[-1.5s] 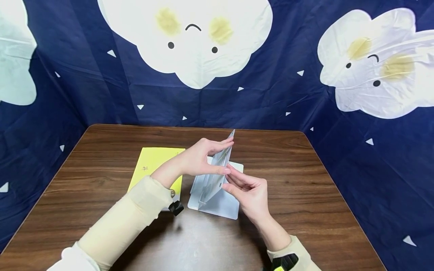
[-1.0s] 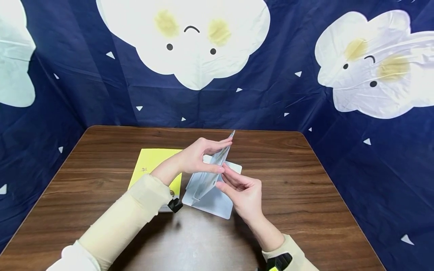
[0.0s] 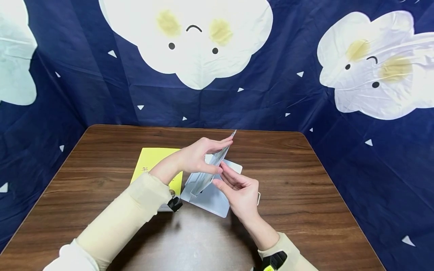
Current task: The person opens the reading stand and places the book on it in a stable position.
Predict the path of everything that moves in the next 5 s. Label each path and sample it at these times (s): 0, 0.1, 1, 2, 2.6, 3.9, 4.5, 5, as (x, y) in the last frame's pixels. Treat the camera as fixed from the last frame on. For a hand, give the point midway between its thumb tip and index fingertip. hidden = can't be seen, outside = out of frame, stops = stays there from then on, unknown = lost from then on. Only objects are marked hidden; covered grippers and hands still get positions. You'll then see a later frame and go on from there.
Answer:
left hand: (223, 156) (223, 156) (217, 152) (214, 151) (214, 150) (213, 148) stops
right hand: (212, 174) (213, 174) (236, 178) (250, 189) (252, 197) stops

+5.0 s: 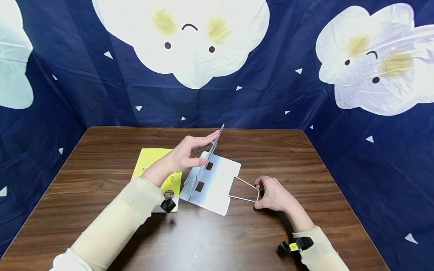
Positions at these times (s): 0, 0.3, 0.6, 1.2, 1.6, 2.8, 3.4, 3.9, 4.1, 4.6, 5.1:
left hand: (208, 146) (208, 146) (208, 146) (209, 147) (208, 147) (207, 147) (210, 147) (214, 149) (216, 151) (222, 155) (227, 159)
right hand: (251, 196) (251, 196) (252, 193) (251, 189) (250, 186) (242, 180) (233, 175) (229, 174) (227, 173) (224, 172) (223, 171)

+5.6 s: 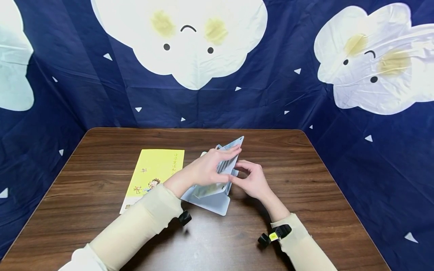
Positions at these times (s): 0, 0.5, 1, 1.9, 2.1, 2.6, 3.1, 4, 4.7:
left hand: (232, 163) (236, 166) (238, 167) (238, 168) (238, 168) (235, 167) (228, 167) (220, 158) (221, 150)
right hand: (224, 172) (224, 173) (226, 173) (226, 173) (226, 173) (227, 173) (229, 173) (237, 176) (239, 180)

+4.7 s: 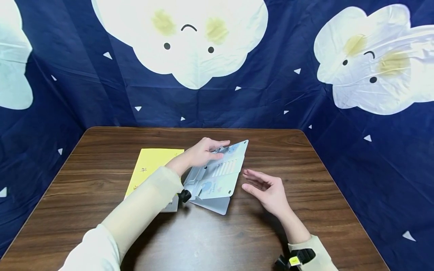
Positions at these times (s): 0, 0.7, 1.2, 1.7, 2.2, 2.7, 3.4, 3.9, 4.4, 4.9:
left hand: (222, 149) (226, 144) (230, 144) (230, 145) (228, 144) (225, 142) (222, 141) (218, 142) (212, 142) (207, 144)
right hand: (240, 180) (235, 184) (226, 193) (225, 193) (229, 191) (235, 188) (243, 186) (246, 183) (252, 177) (254, 171)

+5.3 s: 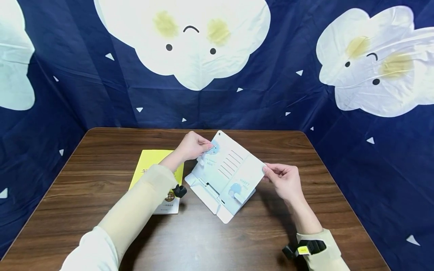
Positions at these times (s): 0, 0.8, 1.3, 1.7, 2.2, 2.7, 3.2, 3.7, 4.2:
left hand: (206, 146) (200, 150) (199, 153) (197, 155) (196, 156) stops
right hand: (257, 168) (258, 159) (257, 155) (255, 151) (254, 147) (252, 144) stops

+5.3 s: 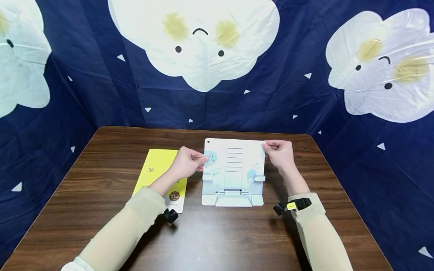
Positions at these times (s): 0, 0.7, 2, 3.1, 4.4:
left hand: (202, 160) (192, 157) (144, 162) (133, 170) (132, 167)
right hand: (258, 144) (266, 141) (219, 156) (181, 184) (177, 185)

